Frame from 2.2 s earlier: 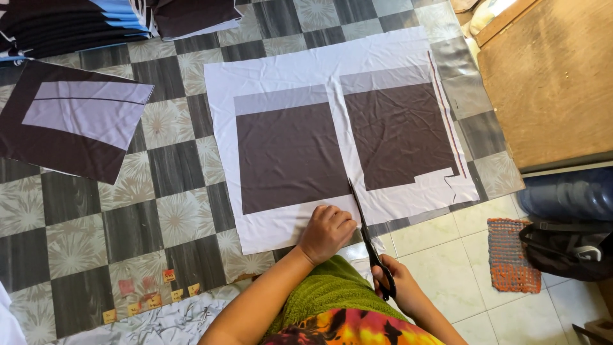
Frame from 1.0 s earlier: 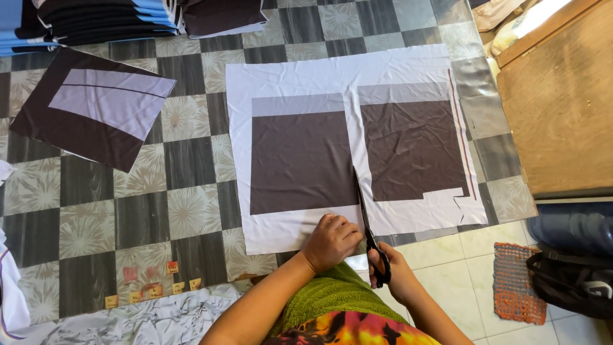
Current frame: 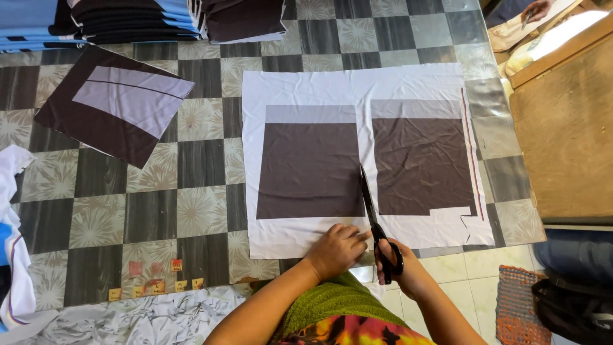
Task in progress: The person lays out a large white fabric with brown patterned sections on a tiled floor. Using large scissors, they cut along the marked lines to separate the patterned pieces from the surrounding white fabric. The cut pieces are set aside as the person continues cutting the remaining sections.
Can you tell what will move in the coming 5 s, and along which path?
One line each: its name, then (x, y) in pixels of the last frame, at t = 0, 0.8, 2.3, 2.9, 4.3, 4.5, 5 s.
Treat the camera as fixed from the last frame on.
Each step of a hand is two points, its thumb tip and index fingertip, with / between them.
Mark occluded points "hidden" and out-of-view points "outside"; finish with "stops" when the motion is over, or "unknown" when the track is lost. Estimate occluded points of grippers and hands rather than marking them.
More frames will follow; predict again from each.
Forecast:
large black scissors: (374, 227) (369, 217) (369, 208) (369, 215) (362, 198) (362, 199) (361, 188)
left hand: (363, 252)/(362, 248) (363, 253)/(360, 252) (355, 246)/(359, 234) (258, 189)/(239, 165) stops
right hand: (380, 239)/(379, 258) (373, 231)/(370, 248) (372, 221)/(373, 238) (368, 229)/(372, 241) (361, 206)/(361, 224) (362, 209)/(363, 224) (364, 196)/(362, 210)

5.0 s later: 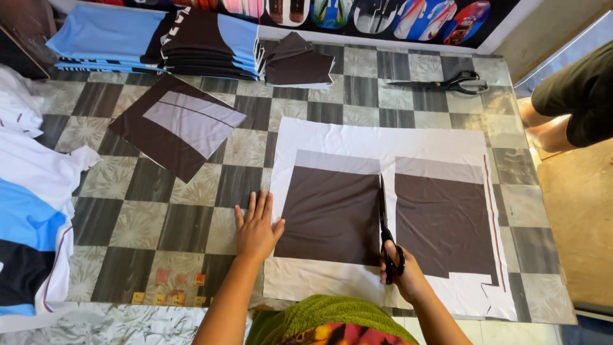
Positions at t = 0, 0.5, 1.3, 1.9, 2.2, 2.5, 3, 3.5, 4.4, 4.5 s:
large black scissors: (385, 233) (385, 226) (385, 215) (385, 208) (385, 201) (383, 195) (383, 181) (382, 164) (388, 130) (368, 124)
left hand: (283, 220)/(270, 193) (283, 222)/(271, 195) (282, 221)/(271, 192) (283, 219)/(272, 189) (282, 219)/(272, 189) (282, 218)/(272, 188) (283, 218)/(272, 188) (283, 217)/(272, 188) (283, 214)/(272, 189) (289, 220)/(287, 203)
right hand: (388, 242)/(383, 255) (385, 235)/(382, 249) (388, 225)/(383, 240) (390, 218)/(384, 232) (390, 213)/(383, 227) (389, 206)/(385, 221) (390, 191)/(385, 206) (390, 172)/(384, 189) (373, 136)/(387, 131) (354, 132)/(366, 118)

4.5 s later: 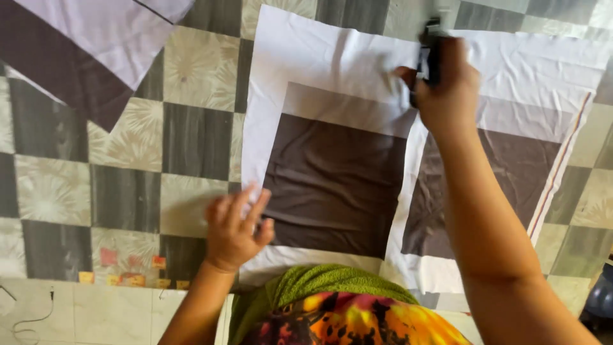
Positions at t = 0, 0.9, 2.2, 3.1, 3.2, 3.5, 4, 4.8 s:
large black scissors: (429, 58) (337, 156) (306, 319) (289, 308) (288, 308) (289, 307) (292, 303) (292, 296)
white fabric with plain brown panel: (331, 182) (249, 158) (217, 164) stops
left hand: (269, 219)/(268, 193) (193, 193)/(168, 157) (252, 242)/(249, 244) (282, 250)/(279, 253) (282, 250)/(279, 253) (283, 252)/(280, 252) (283, 255)/(280, 255) (283, 256)/(282, 257)
right hand: (397, 70)/(429, 43) (331, 201)/(347, 189) outside (273, 342)/(278, 333) (274, 343)/(278, 334) (275, 342)/(281, 338) (275, 335)/(280, 329) (275, 328)/(278, 323)

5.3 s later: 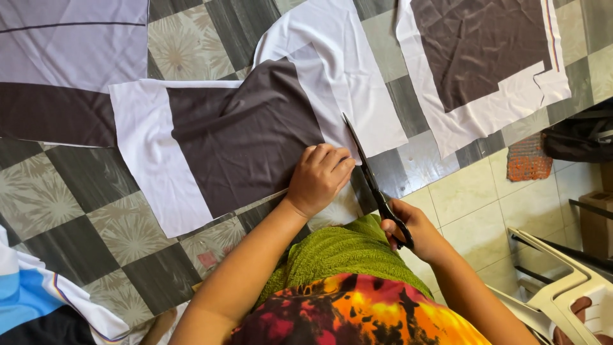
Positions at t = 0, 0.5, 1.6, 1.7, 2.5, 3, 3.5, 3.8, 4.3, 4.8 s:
large black scissors: (378, 196) (375, 181) (370, 158) (370, 156) (370, 148) (365, 135) (365, 127) (366, 124) (359, 112) (348, 93)
right hand: (378, 224)/(381, 224) (379, 209)/(382, 212) (373, 188)/(378, 191) (372, 185)/(379, 189) (370, 175)/(377, 179) (364, 160)/(371, 167) (367, 151)/(374, 158) (370, 152)/(379, 156) (362, 137)/(371, 143) (352, 114)/(361, 128)

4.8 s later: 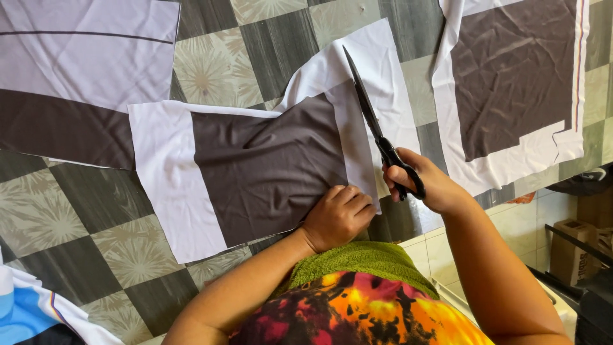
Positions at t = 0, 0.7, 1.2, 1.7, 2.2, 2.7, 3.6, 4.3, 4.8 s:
large black scissors: (381, 141) (374, 117) (476, 103) (431, 109) (353, 78) (445, 206) (429, 284) (415, 261) (414, 263)
white fabric with plain brown panel: (270, 169) (273, 172) (278, 175) (278, 175) (287, 158) (318, 147) (283, 170) stops
white fabric strip: hidden (386, 100) (399, 121) (346, 296) hidden hidden hidden hidden hidden
left hand: (375, 211)/(371, 211) (375, 216)/(369, 213) (406, 181)/(405, 148) (335, 334)/(317, 318) (287, 193)/(241, 189) (325, 180)/(303, 140) (377, 227)/(373, 231) stops
right hand: (385, 167)/(388, 175) (376, 133)/(378, 147) (469, 141)/(458, 137) (426, 149)/(436, 127) (373, 119)/(381, 83) (443, 249)/(451, 226) (441, 313)/(438, 307) (423, 293)/(424, 286) (423, 296)/(426, 289)

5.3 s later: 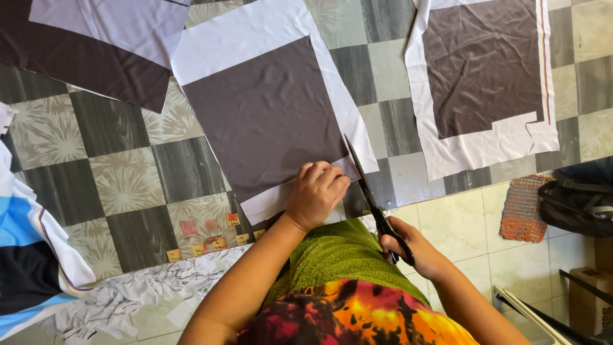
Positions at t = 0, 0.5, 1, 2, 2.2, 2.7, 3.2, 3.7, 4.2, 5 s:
large black scissors: (377, 215) (377, 216) (371, 203) (363, 184) (361, 178) (358, 171) (357, 166) (354, 158) (351, 147) (348, 139)
right hand: (378, 239)/(380, 241) (376, 242)/(380, 243) (370, 226)/(375, 231) (361, 205)/(366, 213) (359, 197)/(363, 206) (356, 190)/(360, 200) (353, 186)/(358, 195) (350, 178)/(356, 187) (348, 163)/(352, 173) (344, 155)/(349, 165)

